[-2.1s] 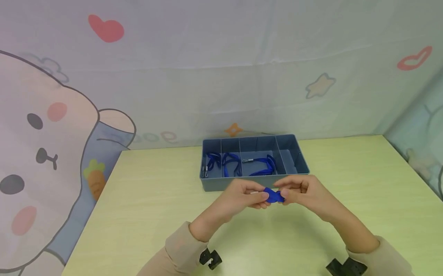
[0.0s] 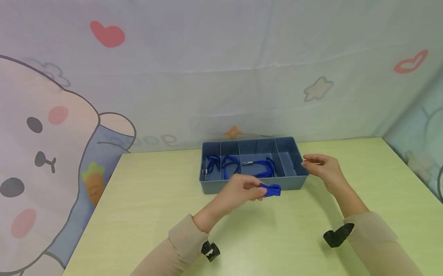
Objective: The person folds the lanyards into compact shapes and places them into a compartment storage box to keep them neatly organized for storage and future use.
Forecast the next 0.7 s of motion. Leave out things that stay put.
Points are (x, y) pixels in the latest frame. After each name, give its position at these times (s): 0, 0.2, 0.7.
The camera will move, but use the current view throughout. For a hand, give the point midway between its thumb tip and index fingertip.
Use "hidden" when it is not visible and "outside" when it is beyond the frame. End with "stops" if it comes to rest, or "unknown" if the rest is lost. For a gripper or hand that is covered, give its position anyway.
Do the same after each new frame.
folded blue lanyard: (272, 190) (271, 188) (267, 176)
left hand: (262, 188) (261, 186) (259, 175)

